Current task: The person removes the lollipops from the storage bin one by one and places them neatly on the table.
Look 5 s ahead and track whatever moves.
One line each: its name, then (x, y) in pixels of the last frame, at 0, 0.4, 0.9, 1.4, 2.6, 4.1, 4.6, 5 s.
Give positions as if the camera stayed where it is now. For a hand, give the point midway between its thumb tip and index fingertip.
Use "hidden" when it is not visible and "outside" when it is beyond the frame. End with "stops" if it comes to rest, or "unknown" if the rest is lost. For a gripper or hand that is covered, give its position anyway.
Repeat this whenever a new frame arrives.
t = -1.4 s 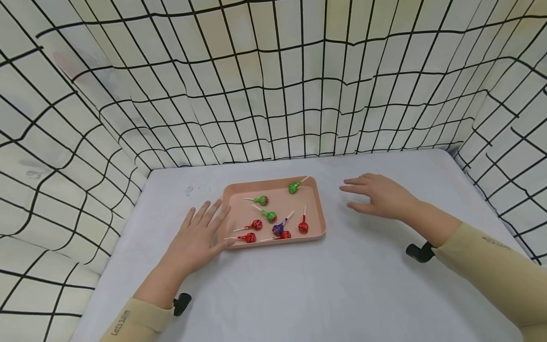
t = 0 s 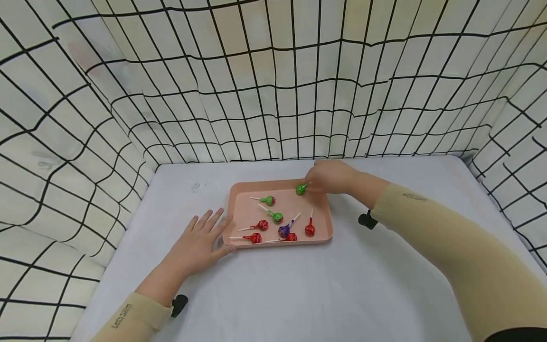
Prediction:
green lollipop: (302, 189) (301, 190) (302, 190) (302, 190) (300, 194) (318, 182) (341, 185) (346, 196)
right hand: (295, 190) (292, 192) (290, 193) (288, 191) (287, 198) (305, 181) (327, 184) (331, 195)

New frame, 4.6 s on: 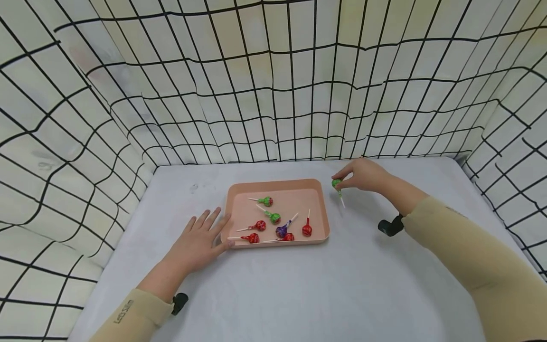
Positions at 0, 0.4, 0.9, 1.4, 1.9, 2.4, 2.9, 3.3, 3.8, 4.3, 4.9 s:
green lollipop: (337, 185) (342, 197) stops
right hand: (324, 184) (328, 196) (327, 198) (330, 197) (329, 198) (328, 191) (324, 192) (314, 198) (297, 211) (294, 224) (294, 234)

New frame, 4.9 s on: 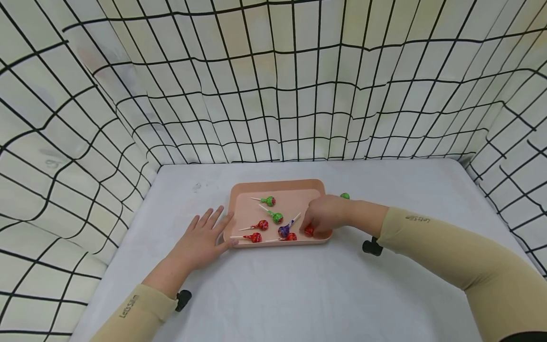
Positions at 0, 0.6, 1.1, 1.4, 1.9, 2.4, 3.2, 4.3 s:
red lollipop: (309, 230) (309, 220) (317, 208) (334, 202) (358, 192) (359, 196) stops
right hand: (296, 233) (295, 222) (303, 211) (321, 206) (345, 194) (346, 197) stops

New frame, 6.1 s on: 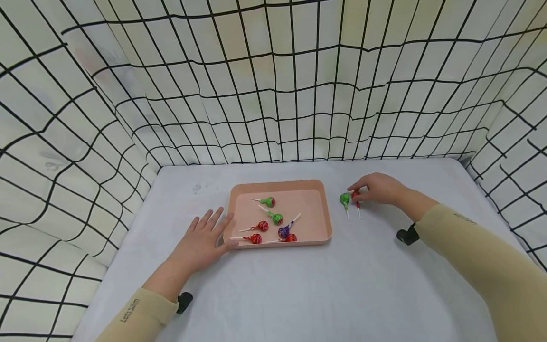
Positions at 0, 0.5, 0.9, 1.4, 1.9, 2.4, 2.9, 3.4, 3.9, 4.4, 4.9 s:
purple lollipop: (285, 231) (285, 231) (285, 231) (285, 231) (285, 231) (285, 231) (285, 231) (285, 231) (285, 231) (286, 229) (296, 220)
right hand: (339, 195) (343, 196) (342, 195) (338, 192) (319, 195) (296, 201) (287, 210) (282, 221) (281, 223) (283, 221) (293, 213)

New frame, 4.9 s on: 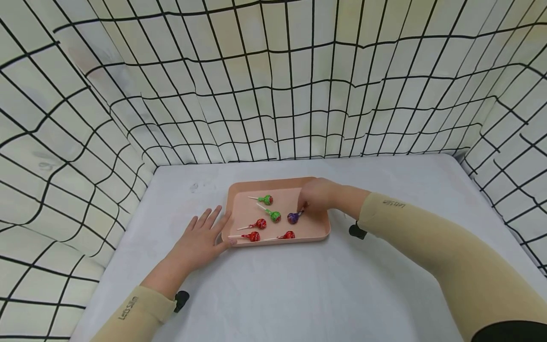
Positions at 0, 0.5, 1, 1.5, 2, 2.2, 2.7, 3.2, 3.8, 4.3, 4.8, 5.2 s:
purple lollipop: (294, 218) (295, 217) (293, 218) (290, 219) (291, 218) (292, 218) (296, 216) (298, 209) (321, 190) (358, 190) (365, 193) (363, 193)
right hand: (290, 211) (287, 210) (280, 212) (278, 216) (280, 220) (280, 220) (283, 218) (284, 211) (307, 192) (343, 192) (351, 192) (349, 193)

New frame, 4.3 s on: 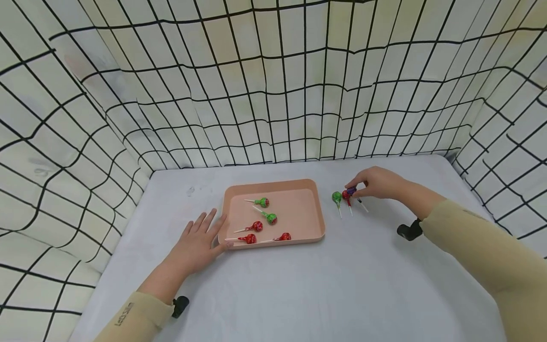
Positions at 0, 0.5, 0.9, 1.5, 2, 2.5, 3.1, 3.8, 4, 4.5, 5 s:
right hand: (338, 193) (345, 194) (344, 194) (347, 191) (343, 193) (343, 190) (338, 189) (308, 197) (295, 203) (279, 216) (274, 233)

